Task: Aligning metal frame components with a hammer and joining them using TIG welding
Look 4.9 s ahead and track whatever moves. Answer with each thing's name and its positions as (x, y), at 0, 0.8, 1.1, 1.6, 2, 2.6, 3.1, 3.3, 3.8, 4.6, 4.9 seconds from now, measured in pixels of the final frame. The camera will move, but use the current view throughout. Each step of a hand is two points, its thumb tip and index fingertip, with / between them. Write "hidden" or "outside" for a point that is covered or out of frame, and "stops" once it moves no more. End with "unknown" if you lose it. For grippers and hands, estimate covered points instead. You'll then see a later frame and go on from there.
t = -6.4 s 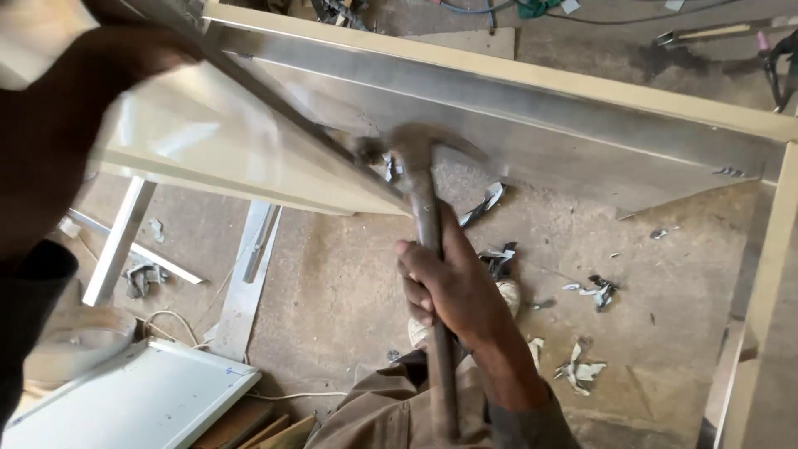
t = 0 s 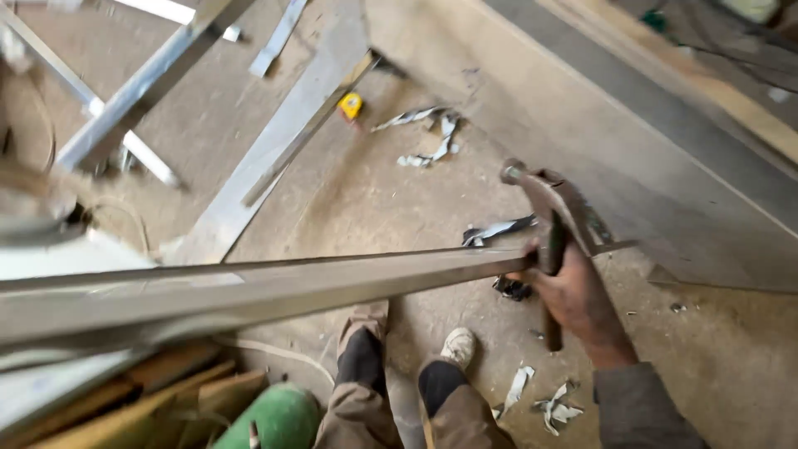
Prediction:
claw hammer: (551, 243) (342, 241) (357, 237) (394, 252) (388, 257) (381, 244) (415, 248) (422, 240) (445, 256) (448, 227) (460, 236)
cream sheet-metal panel with folded edges: (237, 299) (337, 253) (337, 241) (345, 236) (350, 231) (349, 230) (354, 231) (356, 230) (362, 231) (370, 225) (377, 223)
right hand: (511, 262)/(530, 246) (340, 258)/(346, 244) (344, 251)/(355, 235) (383, 241)/(387, 251) (375, 244)/(383, 230) (368, 237)/(370, 222) (399, 234)/(405, 232) (409, 224)/(412, 219) (432, 235)/(433, 234) (430, 212)/(435, 207) (442, 214)/(445, 211)

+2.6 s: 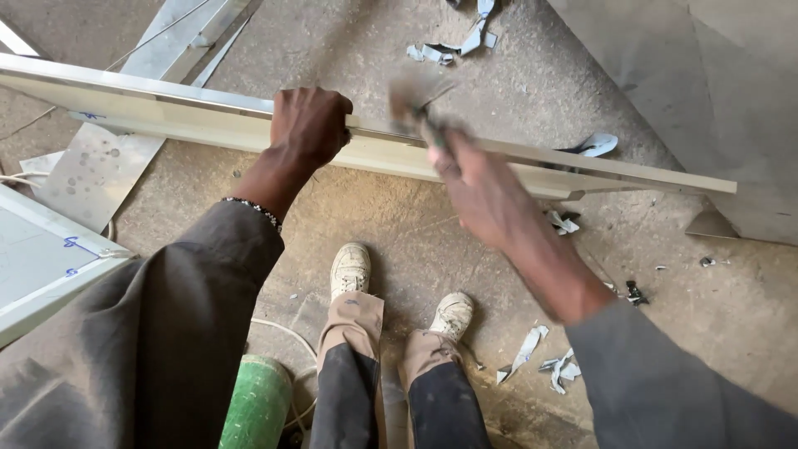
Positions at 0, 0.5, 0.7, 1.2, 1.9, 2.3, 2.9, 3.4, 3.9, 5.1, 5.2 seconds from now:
claw hammer: (455, 168) (516, 180) (579, 162) (600, 199) (667, 132) (650, 157) (707, 141) (738, 209) (696, 183) (751, 220) (784, 223)
cream sheet-metal panel with folded edges: (352, 143) (359, 146) (362, 144) (375, 145) (395, 133) (411, 132) (414, 133) (424, 130) (433, 131) (463, 143) (463, 144)
left hand: (331, 126)/(330, 136) (342, 133)/(331, 129) (334, 134)/(340, 122) (344, 139)/(340, 126) (413, 127)/(429, 116) (423, 128)/(435, 122) (416, 140)/(419, 123) (477, 149)/(484, 109) (489, 127)/(502, 112) (493, 138)/(506, 135) (503, 152)/(511, 127)
right hand: (436, 151)/(427, 120) (492, 149)/(488, 148) (567, 121)/(543, 113) (588, 153)/(562, 152) (649, 86)/(622, 83) (631, 102)/(607, 101) (708, 101)/(667, 94) (732, 165)/(706, 134) (685, 133)/(666, 100) (761, 171)/(740, 137) (797, 168)/(753, 145)

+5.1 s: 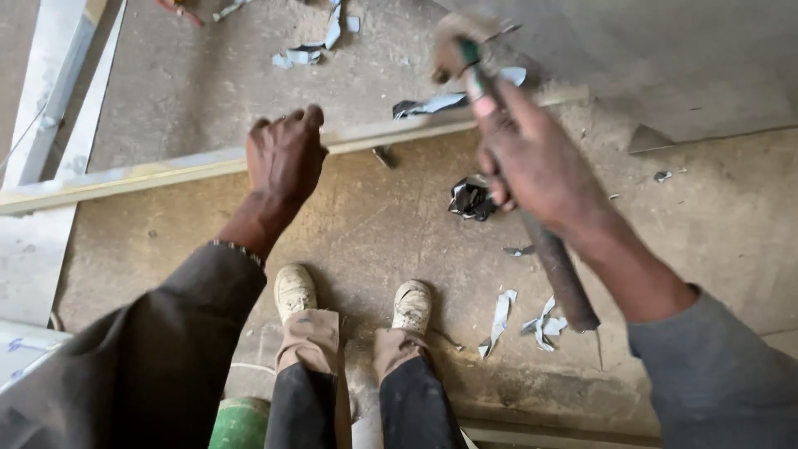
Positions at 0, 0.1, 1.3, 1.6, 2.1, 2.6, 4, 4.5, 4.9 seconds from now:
claw hammer: (511, 162) (530, 158) (563, 118) (569, 97) (672, 98) (616, 185) (708, 121) (658, 163) (779, 96)
cream sheet-metal panel with folded edges: (268, 156) (274, 156) (287, 145) (289, 146) (295, 141) (305, 142) (311, 149) (317, 149) (323, 138)
left hand: (304, 141)/(311, 134) (326, 150)/(321, 123) (378, 125)/(367, 130) (374, 123)/(366, 131) (375, 134)/(367, 128) (379, 140)/(365, 137) (377, 146)/(362, 151) (382, 142)/(371, 138) (379, 137)/(367, 139)
right hand: (479, 110)/(479, 73) (496, 99)/(484, 80) (539, 28)/(517, 27) (551, 54)/(532, 80) (656, 26)/(615, 12) (615, 126)/(579, 131) (737, 26)/(668, 47) (640, 84)/(615, 122) outside

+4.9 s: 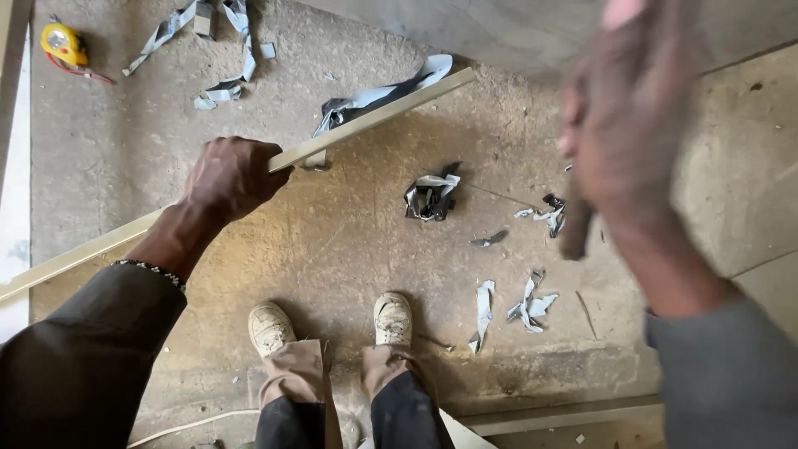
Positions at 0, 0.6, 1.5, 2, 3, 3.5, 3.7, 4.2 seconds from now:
claw hammer: (598, 81) (534, 193) (433, 92) (370, 141) (311, 205) (282, 232) (227, 248) outside
cream sheet-metal panel with folded edges: (224, 185) (214, 195) (187, 189) (162, 216) (9, 291) (38, 287) outside (7, 302)
left hand: (285, 170)/(274, 174) (282, 176)/(271, 184) (271, 157)/(256, 170) (273, 185)/(262, 187) (265, 225)/(263, 218) (116, 250)/(70, 206) outside (2, 299)/outside
right hand: (627, 14)/outside (507, 141)/(490, 137) outside (307, 90)/(327, 95) (265, 207)/(303, 171) (235, 235)/(276, 207) (198, 254)/(194, 185) outside

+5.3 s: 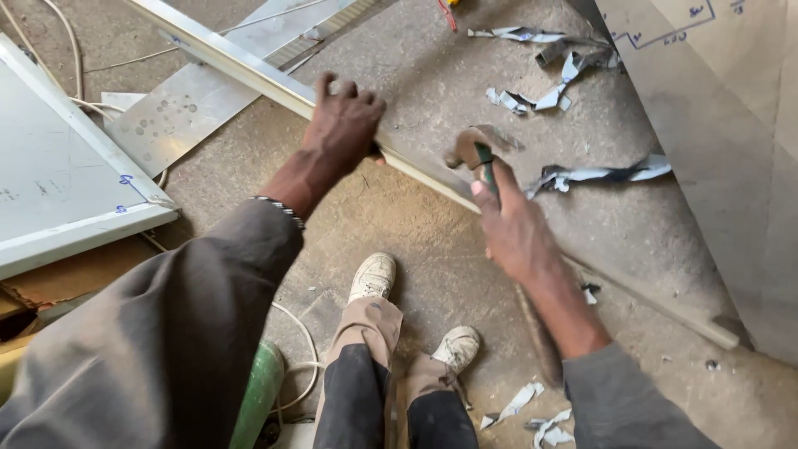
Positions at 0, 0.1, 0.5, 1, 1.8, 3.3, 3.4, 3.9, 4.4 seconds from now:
claw hammer: (503, 237) (521, 249) (609, 269) (577, 259) (668, 250) (587, 364) (563, 387) (522, 387) (548, 377)
cream sheet-metal panel with folded edges: (393, 152) (383, 155) (385, 157) (412, 148) (423, 153) (484, 159) (491, 161) (507, 157) (489, 172)
left hand: (381, 166)/(374, 119) (376, 172)/(367, 127) (442, 201)/(448, 173) (453, 170)/(439, 177) (449, 178)/(450, 172) (478, 165)/(470, 155) (479, 163)/(474, 146) (477, 153)/(463, 134) (459, 169)/(469, 159)
right hand: (481, 191)/(484, 169) (497, 196)/(500, 174) (601, 214)/(598, 177) (558, 207)/(565, 169) (670, 235)/(637, 222) (580, 370)/(584, 340) (555, 396)/(562, 360) (521, 402)/(529, 382) (542, 391)/(533, 361)

